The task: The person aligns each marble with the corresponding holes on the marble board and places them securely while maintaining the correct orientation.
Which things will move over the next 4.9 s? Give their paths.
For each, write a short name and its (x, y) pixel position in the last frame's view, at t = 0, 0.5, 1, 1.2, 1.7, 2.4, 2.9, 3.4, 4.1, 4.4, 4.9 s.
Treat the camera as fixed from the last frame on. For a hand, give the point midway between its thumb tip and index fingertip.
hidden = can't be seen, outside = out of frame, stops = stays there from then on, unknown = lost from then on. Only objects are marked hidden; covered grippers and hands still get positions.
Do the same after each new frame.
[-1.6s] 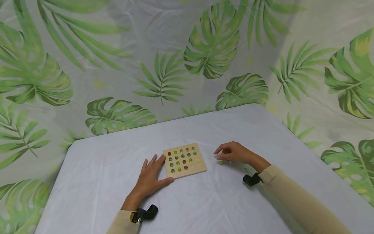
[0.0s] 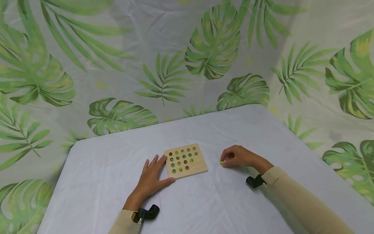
yellow glass marble: (222, 163) (222, 163) (222, 163) (222, 163) (215, 159) (204, 156) (199, 157) (198, 158) stops
right hand: (224, 163) (225, 164) (224, 164) (224, 164) (218, 159) (207, 156) (201, 157) stops

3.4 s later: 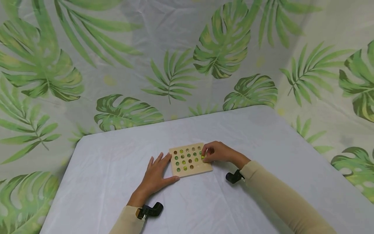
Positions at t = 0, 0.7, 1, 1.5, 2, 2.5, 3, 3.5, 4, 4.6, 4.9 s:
right hand: (205, 158) (205, 158) (205, 158) (205, 158) (211, 154) (228, 154) (240, 157) (250, 160) (252, 162) stops

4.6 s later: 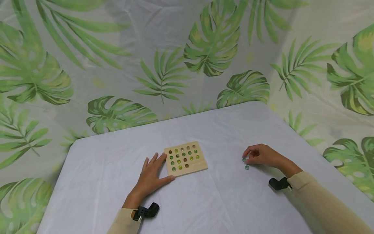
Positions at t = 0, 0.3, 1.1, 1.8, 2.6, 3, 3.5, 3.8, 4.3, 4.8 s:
green glass marble: (244, 159) (244, 160) (243, 160) (232, 155) (209, 155) (201, 158) (194, 161) (194, 162) stops
right hand: (246, 159) (246, 160) (246, 160) (234, 155) (212, 155) (203, 157) (197, 161) stops

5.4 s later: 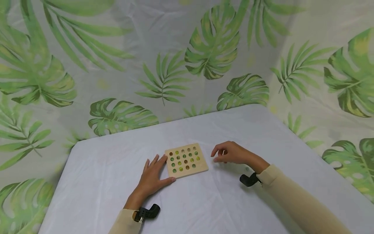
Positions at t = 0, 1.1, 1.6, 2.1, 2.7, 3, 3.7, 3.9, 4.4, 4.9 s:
green glass marble: (247, 169) (247, 169) (247, 169) (248, 169) (247, 169) (247, 169) (240, 164) (232, 162) (213, 160) (202, 162)
right hand: (215, 158) (245, 164) (250, 169) (250, 169) (248, 169) (248, 169) (241, 165) (234, 163) (215, 161) (204, 162)

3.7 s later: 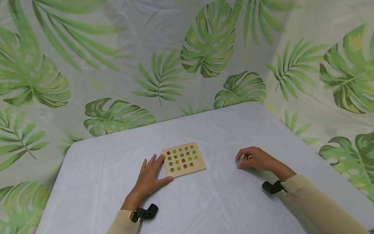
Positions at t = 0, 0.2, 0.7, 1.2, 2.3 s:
green glass marble: (237, 162) (229, 160) (211, 158) (200, 160) (197, 163)
right hand: (239, 163) (231, 161) (213, 159) (202, 161) (199, 163)

